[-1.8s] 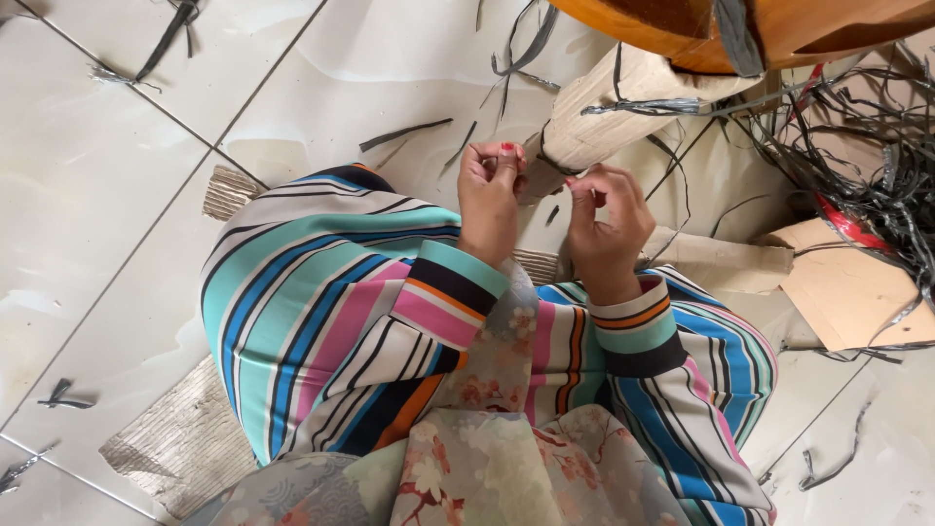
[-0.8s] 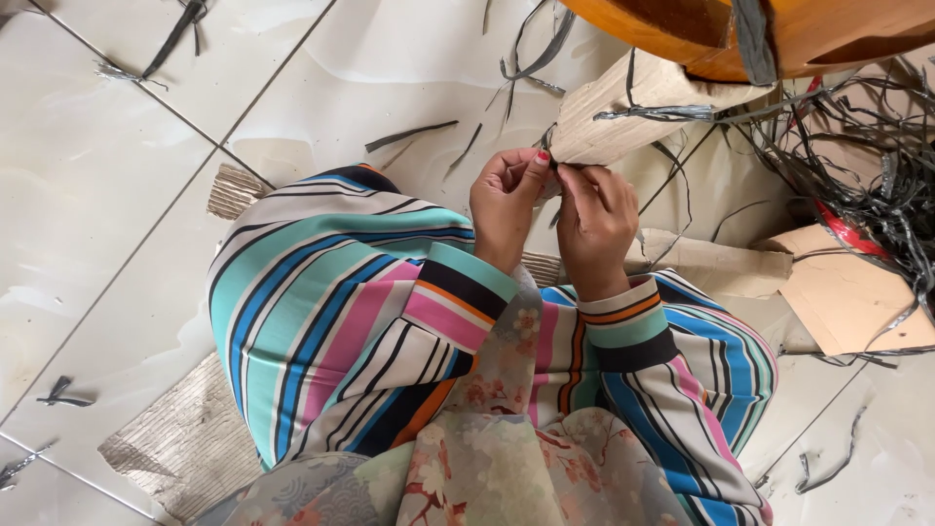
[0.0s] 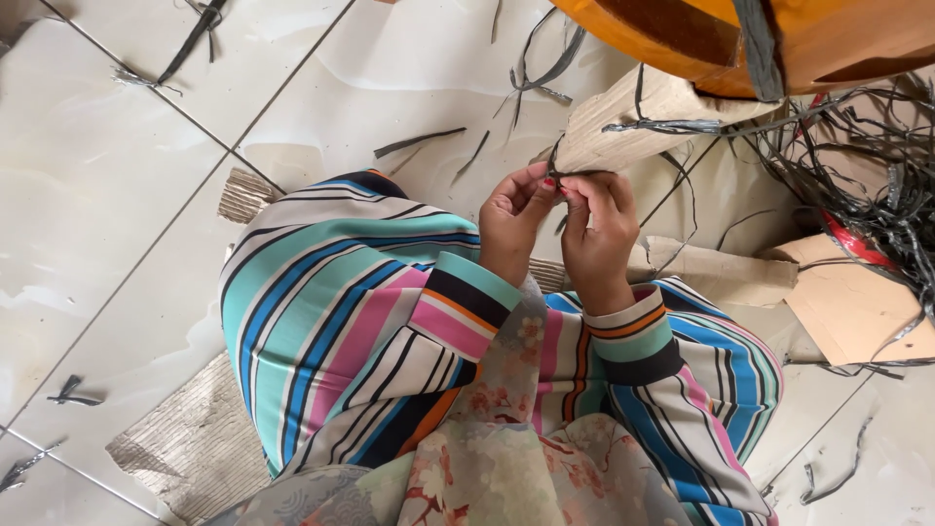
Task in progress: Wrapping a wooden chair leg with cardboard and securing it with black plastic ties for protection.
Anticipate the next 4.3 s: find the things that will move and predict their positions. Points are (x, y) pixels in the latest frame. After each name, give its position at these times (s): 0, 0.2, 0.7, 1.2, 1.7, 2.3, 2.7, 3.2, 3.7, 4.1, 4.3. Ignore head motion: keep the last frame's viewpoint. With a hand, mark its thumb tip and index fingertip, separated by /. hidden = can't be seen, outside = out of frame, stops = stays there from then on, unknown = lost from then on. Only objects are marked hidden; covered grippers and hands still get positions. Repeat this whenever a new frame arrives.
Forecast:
left hand: (553, 182)/(550, 166) (549, 183)/(547, 171) (561, 189)/(572, 175) (559, 197)/(557, 184) (550, 189)/(552, 194) (532, 155)/(540, 165) (538, 144)/(542, 154) (562, 164)/(559, 163) (561, 169)/(553, 172) (554, 169)/(554, 173) (551, 165)/(552, 171)
right hand: (571, 185)/(566, 183) (569, 184)/(566, 181) (575, 192)/(572, 193) (568, 199)/(562, 205) (564, 197)/(556, 193) (572, 193)/(564, 187) (589, 193)/(580, 195) (591, 184)/(588, 179) (586, 187)/(590, 181) (567, 199)/(569, 198) (586, 188)/(589, 190)

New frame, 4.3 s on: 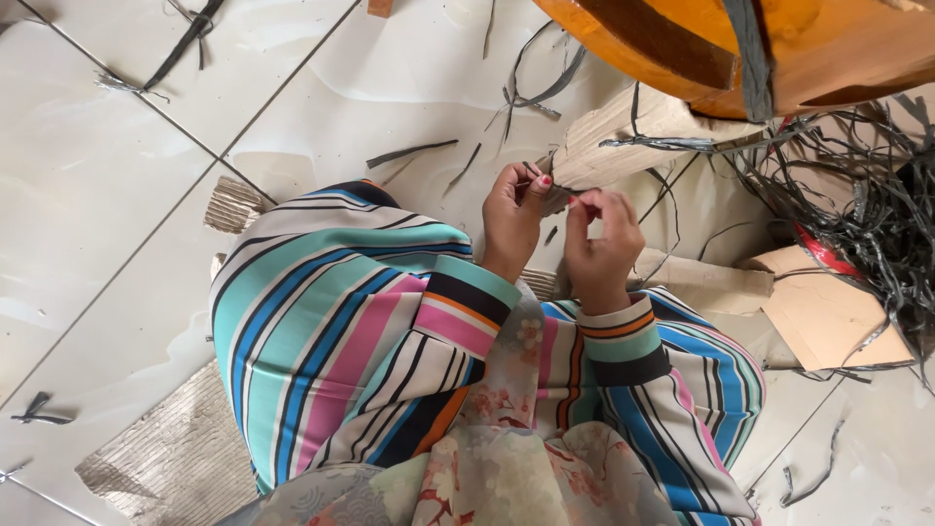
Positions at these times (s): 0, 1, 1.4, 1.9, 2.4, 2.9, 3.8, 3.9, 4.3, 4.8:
left hand: (541, 176)/(541, 181) (568, 189)/(568, 191) (560, 186)/(563, 191) (557, 187)/(555, 188) (561, 192)/(558, 188) (558, 189)/(558, 189) (535, 181)/(541, 181) (537, 179)/(541, 178) (542, 173)/(548, 179) (556, 188)/(547, 163)
right hand: (576, 198)/(579, 201) (573, 199)/(573, 195) (572, 201)/(568, 186) (570, 191)/(566, 190) (568, 191)/(573, 192) (573, 193)/(574, 186) (556, 189)/(555, 194) (557, 189)/(555, 197) (565, 189)/(568, 198) (572, 188)/(566, 197)

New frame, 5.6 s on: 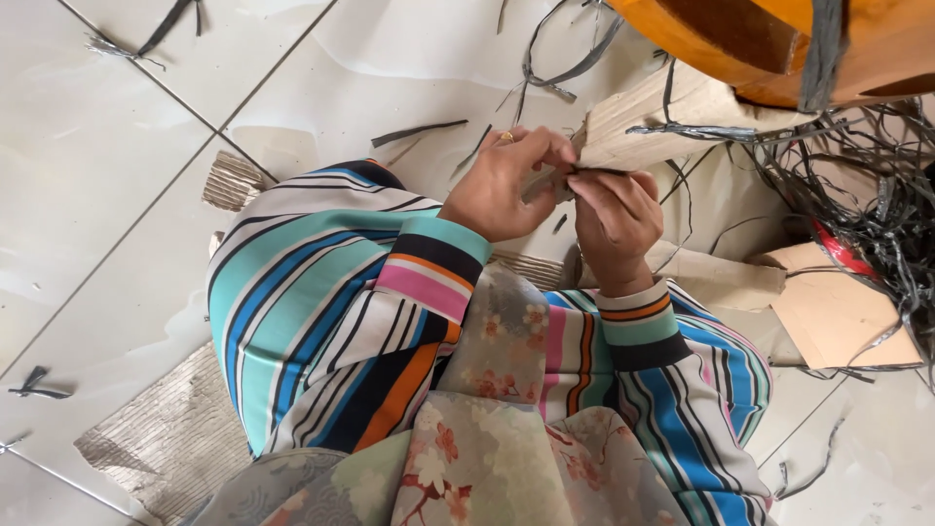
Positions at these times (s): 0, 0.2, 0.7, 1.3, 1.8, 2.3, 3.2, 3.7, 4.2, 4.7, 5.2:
left hand: (560, 189)/(567, 162) (578, 174)/(572, 167) (559, 152)/(562, 152) (558, 181)/(550, 128) (556, 178)/(541, 154) (555, 173)/(525, 128) (559, 175)/(522, 151) (543, 163)/(519, 146) (548, 166)/(524, 149) stops
right hand: (580, 167)/(565, 180) (577, 164)/(577, 176) (584, 168)/(564, 174) (582, 170)/(565, 166) (573, 172)/(564, 170) (576, 177)/(568, 175) (565, 178)/(563, 174) (583, 186)/(576, 170) (577, 172)/(577, 171) stops

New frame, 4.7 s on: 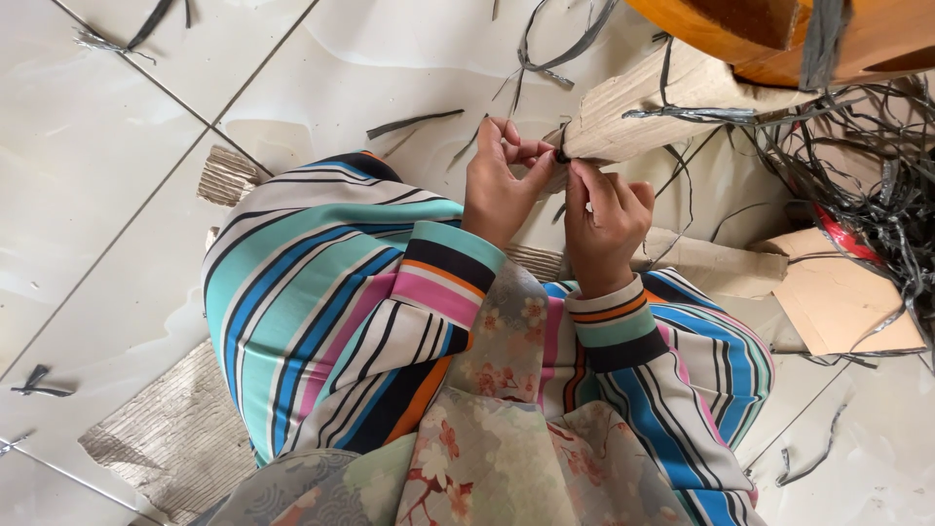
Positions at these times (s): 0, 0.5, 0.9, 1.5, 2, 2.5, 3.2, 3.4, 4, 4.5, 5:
long black plastic tie: (687, 168) (687, 168) (687, 168) (687, 168) (687, 168) (687, 168) (667, 137) (664, 147) (659, 168) (639, 208) (582, 210)
left hand: (549, 154)/(523, 140) (549, 158)/(521, 141) (547, 155)/(523, 141) (535, 171)/(526, 153) (586, 260)/(596, 252) (610, 271)/(618, 271) (614, 269)/(629, 274) (620, 273)/(634, 278) (603, 290)/(621, 254) (621, 283)/(640, 273) (537, 220)/(536, 216)
right hand: (575, 164)/(572, 163) (575, 168)/(574, 170) (583, 172)/(583, 172) (594, 184)/(601, 174) (632, 270)/(633, 254) (702, 243)/(695, 236) (642, 237)/(641, 232) (646, 234)/(643, 234) (647, 251)/(628, 237) (609, 263)/(599, 250) (638, 214)/(636, 210)

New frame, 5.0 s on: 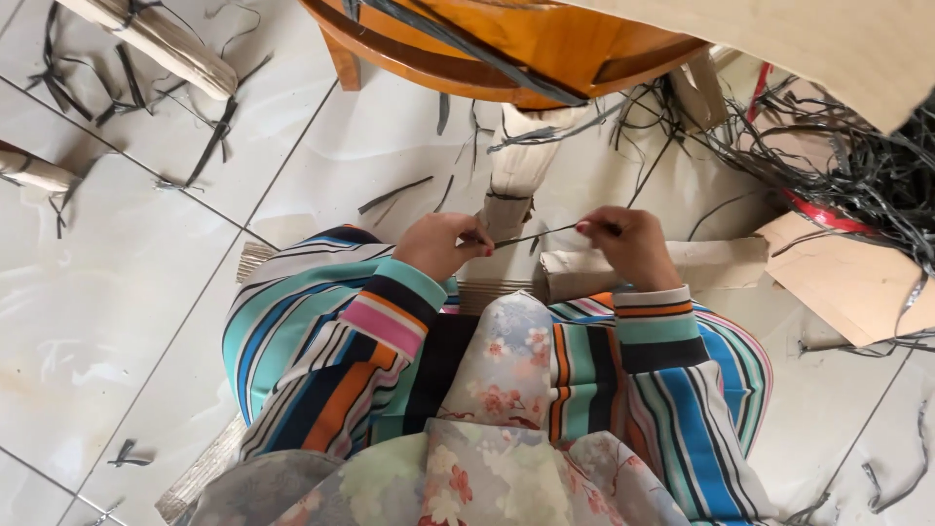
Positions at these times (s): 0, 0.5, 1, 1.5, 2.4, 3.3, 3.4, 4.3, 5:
long black plastic tie: (535, 235) (578, 190) (581, 171) (572, 175) (482, 209) (532, 214) (531, 223) (523, 246) (501, 248)
left hand: (486, 249)/(485, 245) (476, 242)/(465, 227) (455, 204)/(431, 164) (457, 202)/(440, 162) (472, 215)/(471, 195) (462, 258)/(468, 257) (476, 260)/(479, 264) (513, 248)/(518, 246) (496, 236)/(500, 233)
right hand: (582, 228)/(581, 225) (636, 173)/(633, 169) (591, 175)/(589, 170) (575, 167)/(573, 162) (572, 191)/(558, 189) (546, 235)/(537, 225) (540, 243)/(532, 236) (503, 274)/(496, 272) (512, 249)/(502, 246)

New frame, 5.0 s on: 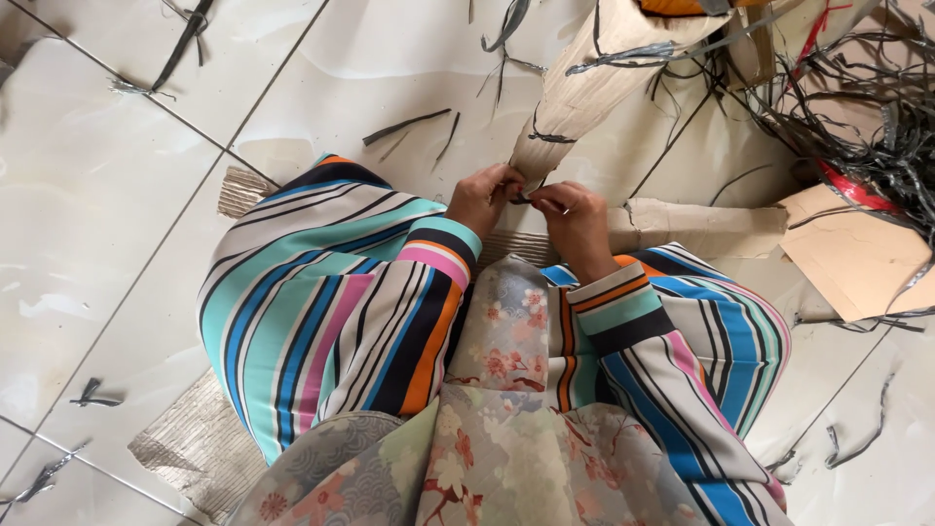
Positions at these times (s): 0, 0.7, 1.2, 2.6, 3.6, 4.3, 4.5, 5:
long black plastic tie: (522, 199) (523, 200) (527, 190) (526, 189) (545, 191) (552, 194) (552, 191) (550, 200)
left hand: (518, 185)/(524, 181) (504, 185)/(500, 192) (462, 185)/(475, 182) (502, 178)/(512, 188) (547, 181)/(545, 191) (549, 181)/(544, 181) (546, 183)/(544, 180) (545, 187)/(536, 184)
right hand: (538, 201)/(529, 195) (541, 212)/(527, 210) (562, 210)/(552, 204) (553, 187)/(541, 188) (553, 189)/(551, 189) (538, 225)/(532, 222) (537, 224)/(528, 221) (562, 202)/(561, 200)

